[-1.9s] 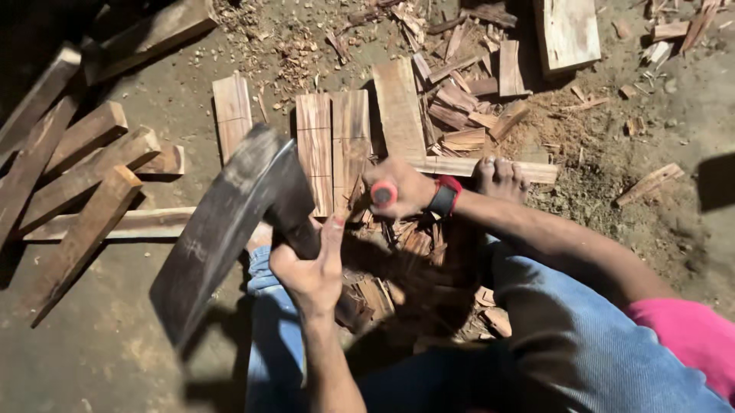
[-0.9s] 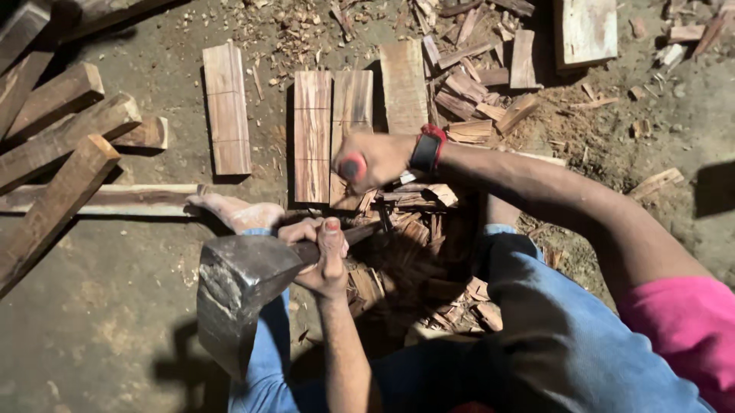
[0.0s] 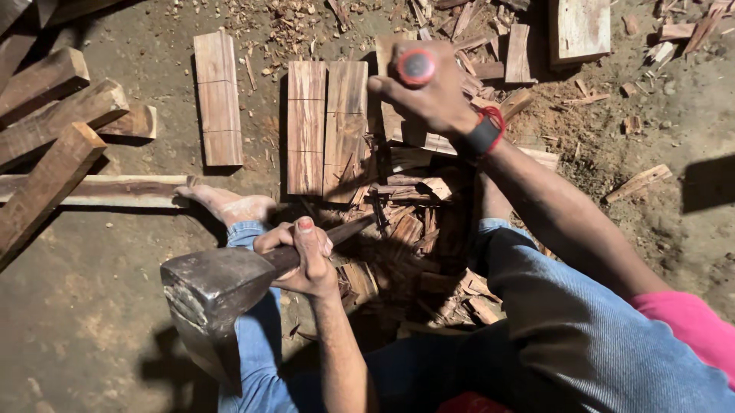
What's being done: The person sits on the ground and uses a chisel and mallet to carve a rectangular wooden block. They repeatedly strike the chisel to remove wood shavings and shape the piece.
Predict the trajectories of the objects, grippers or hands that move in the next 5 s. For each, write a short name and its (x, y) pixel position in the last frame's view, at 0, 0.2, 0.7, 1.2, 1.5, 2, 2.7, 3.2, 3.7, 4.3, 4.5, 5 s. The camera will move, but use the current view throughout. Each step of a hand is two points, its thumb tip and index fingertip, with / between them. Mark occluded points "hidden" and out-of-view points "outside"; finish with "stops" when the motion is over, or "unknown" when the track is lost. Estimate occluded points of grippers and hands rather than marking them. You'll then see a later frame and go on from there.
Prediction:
steel adze hammer with wooden handle: (230, 293) (227, 297) (244, 294) (112, 245) (315, 136) (355, 148) (238, 279) (226, 297) (224, 300) (325, 259) (55, 320) (183, 275)
chisel with orange handle: (416, 71) (419, 79) (419, 75) (388, 118) (396, 117) (394, 167) (393, 219) (453, 61) (442, 68) (393, 120) (390, 113) (380, 124)
left hand: (306, 224)/(288, 238) (303, 231)/(288, 244) (324, 229)/(302, 232) (167, 321)/(132, 320) (362, 198)/(348, 195) (354, 219)/(342, 211) (310, 213)/(291, 221) (300, 221)/(282, 234) (299, 225)/(283, 239) (231, 300)/(193, 292) (218, 217)/(194, 203) (88, 269)/(3, 244)
right hand: (375, 84)/(400, 83) (382, 98)/(411, 97) (386, 96)/(407, 92) (356, 139)/(379, 133) (370, 138)/(382, 113) (371, 145)/(374, 127) (386, 235)/(390, 217) (408, 62)/(424, 75) (393, 75)/(415, 84) (359, 131)/(385, 127) (370, 121)/(383, 122) (358, 138)/(372, 131)

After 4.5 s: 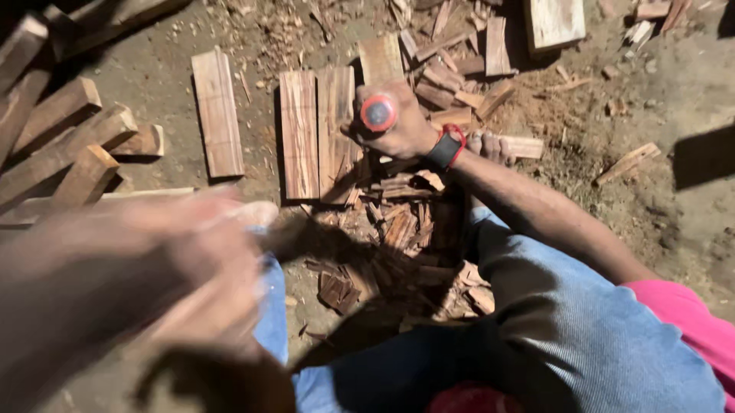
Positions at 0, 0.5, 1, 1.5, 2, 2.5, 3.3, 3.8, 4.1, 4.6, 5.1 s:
steel adze hammer with wooden handle: (69, 315) (179, 271) (233, 204) (252, 273) (239, 265) (235, 266) (150, 332) (82, 317) (338, 144) (350, 155) (281, 176)
chisel with orange handle: (378, 114) (371, 126) (336, 157) (457, 52) (461, 64) (428, 60) (405, 130) (396, 127) (402, 118) (386, 150) (372, 181)
left hand: (212, 219)/(190, 207) (92, 266)/(21, 248) (324, 213)/(314, 227) (328, 214)/(312, 228) (316, 214)/(303, 230) (313, 217)/(299, 232) (235, 247)/(188, 238) (220, 236)/(204, 234) (369, 181)/(356, 185) (370, 201)/(359, 197) (354, 188)/(339, 182)
right hand: (359, 122)/(373, 123) (351, 140)/(364, 132) (331, 167)/(343, 155) (414, 57)/(434, 67) (417, 72)/(442, 83) (389, 76)/(417, 77) (377, 143)/(398, 136) (380, 143)/(391, 126) (384, 141)/(388, 108) (382, 153)/(380, 129) (363, 186)/(370, 170)

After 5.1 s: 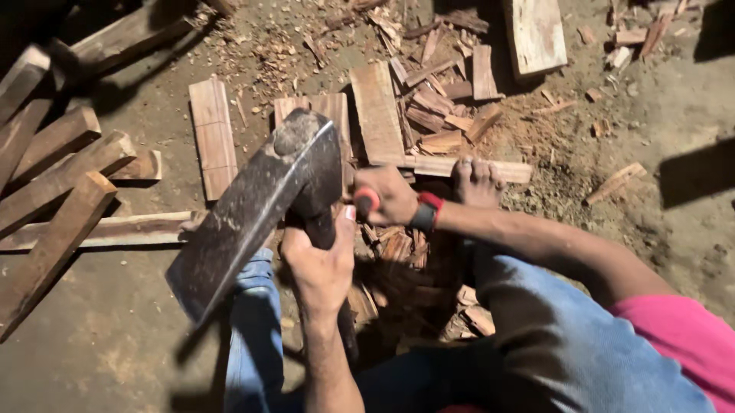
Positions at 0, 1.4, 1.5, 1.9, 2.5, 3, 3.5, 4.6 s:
steel adze hammer with wooden handle: (276, 201) (255, 270) (330, 195) (284, 207) (282, 215) (208, 314) (343, 165) (242, 275)
chisel with orange handle: (366, 201) (383, 149) (388, 152) (382, 138) (389, 207) (414, 125) hidden (402, 160)
left hand: (347, 211)/(333, 205) (343, 239)/(329, 225) (354, 238)/(348, 236) (313, 208)/(305, 190) (345, 213)/(322, 195) (332, 236)/(285, 216) (366, 202)/(356, 194) (306, 215)/(294, 227)
right hand: (358, 206)/(364, 190) (360, 168)/(368, 144) (361, 171)/(363, 126) (364, 164)/(364, 136) (372, 217)/(391, 204) (373, 140)/(400, 140) (376, 157)/(370, 140) (376, 174)/(383, 158)

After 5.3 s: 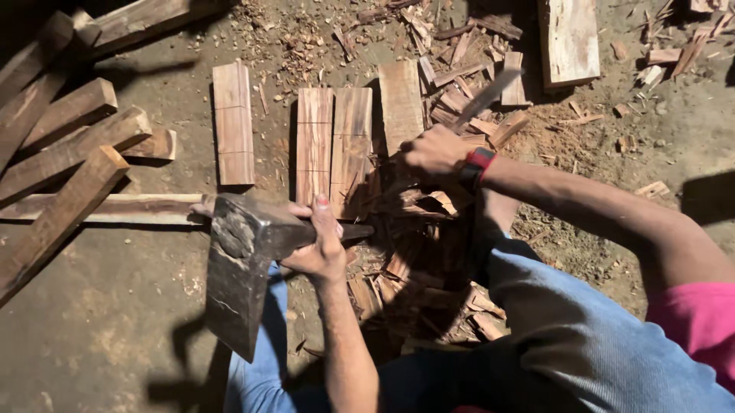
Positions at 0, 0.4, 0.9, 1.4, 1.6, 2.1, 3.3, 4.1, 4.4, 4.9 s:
steel adze hammer with wooden handle: (253, 258) (252, 268) (243, 278) (235, 278) (231, 290) (219, 286) (212, 310) (216, 320) (221, 310) (229, 316)
chisel with orange handle: (471, 112) (454, 108) (450, 124) (462, 113) (467, 131) (473, 125) (455, 146) (461, 139) (481, 116) (393, 142)
notched rectangular wooden block: (462, 155) (453, 167) (466, 161) (462, 159) (469, 160) (455, 168) (459, 168) stops
small dark wood offcut: hidden hidden hidden hidden hidden hidden hidden hidden (407, 115) (350, 80)
left hand: (320, 204)/(305, 213) (316, 209)/(306, 219) (312, 214)/(299, 226) (304, 216)/(289, 228) (303, 224)/(290, 236) (291, 220)/(285, 237) (270, 243)/(268, 259) (273, 252)/(265, 269) (281, 245)/(271, 261) (288, 244)/(282, 262)
right hand: (416, 162)/(418, 161) (403, 148)/(401, 150) (389, 175)/(379, 170) (410, 174)/(393, 163) (403, 172)/(380, 162) (404, 165)/(382, 155) (427, 188)/(420, 166) (441, 223)/(436, 217) (431, 123)/(435, 80) (376, 171)/(379, 149)

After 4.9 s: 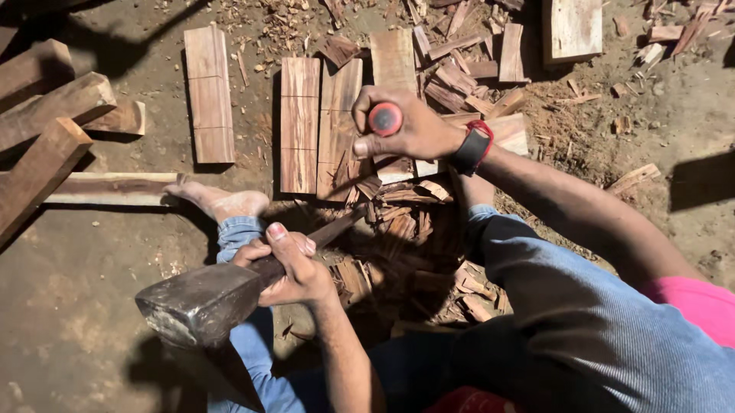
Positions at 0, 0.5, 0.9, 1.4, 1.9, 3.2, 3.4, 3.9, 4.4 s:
steel adze hammer with wooden handle: (212, 304) (220, 309) (236, 306) (302, 236) (181, 250) (393, 251) stops
chisel with orange handle: (385, 119) (388, 132) (385, 150) (395, 167) (390, 142) (477, 75) (455, 73) stops
left hand: (275, 228)/(268, 246) (286, 228)/(268, 241) (313, 227)/(292, 227) (339, 227)/(317, 228) (328, 263)/(315, 269) (403, 300)/(396, 291) (408, 298)/(398, 289) (408, 290)/(394, 279) (407, 291)/(392, 280)
right hand: (367, 150)/(369, 127) (381, 156)/(372, 130) (378, 172)/(374, 150) (380, 182)/(373, 162) (377, 158)/(382, 139) (413, 101)/(389, 83) (417, 134)/(379, 116) (431, 153)/(428, 122) (449, 125)/(443, 127)

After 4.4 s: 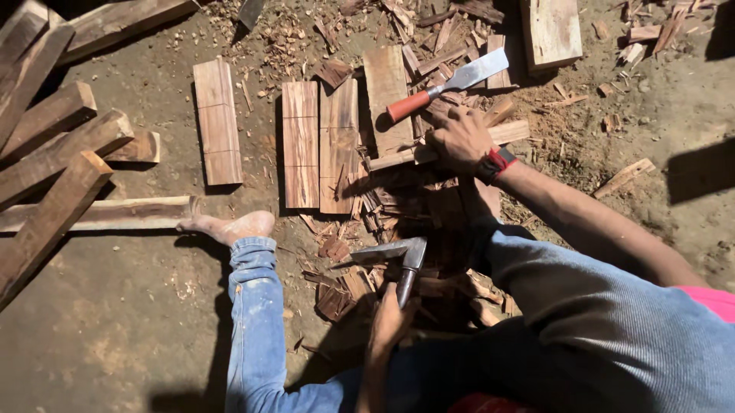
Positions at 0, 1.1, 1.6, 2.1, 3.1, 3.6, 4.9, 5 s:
steel adze hammer with wooden handle: (404, 259) (404, 260) (405, 261) (261, 243) (250, 294) (244, 297) (211, 306) (251, 300)
chisel with orange handle: (448, 86) (448, 86) (448, 86) (463, 79) (396, 91) (419, 88) (399, 156) (414, 146)
notched rectangular wooden block: (446, 147) (470, 152) (461, 162) (461, 154) stops
left hand: (417, 301)/(402, 291) (419, 290)/(422, 280) (421, 287)/(414, 290) (342, 272)/(345, 263) (324, 237)/(298, 238) (320, 238)/(297, 242) (324, 236)/(305, 246) (326, 239)/(301, 246)
right hand: (448, 136)/(442, 137) (435, 129)/(414, 113) (424, 153)/(405, 141) (419, 86)/(388, 82) (358, 108)/(383, 107) (377, 105)/(397, 106) (380, 165)/(397, 157) (383, 153)/(399, 149)

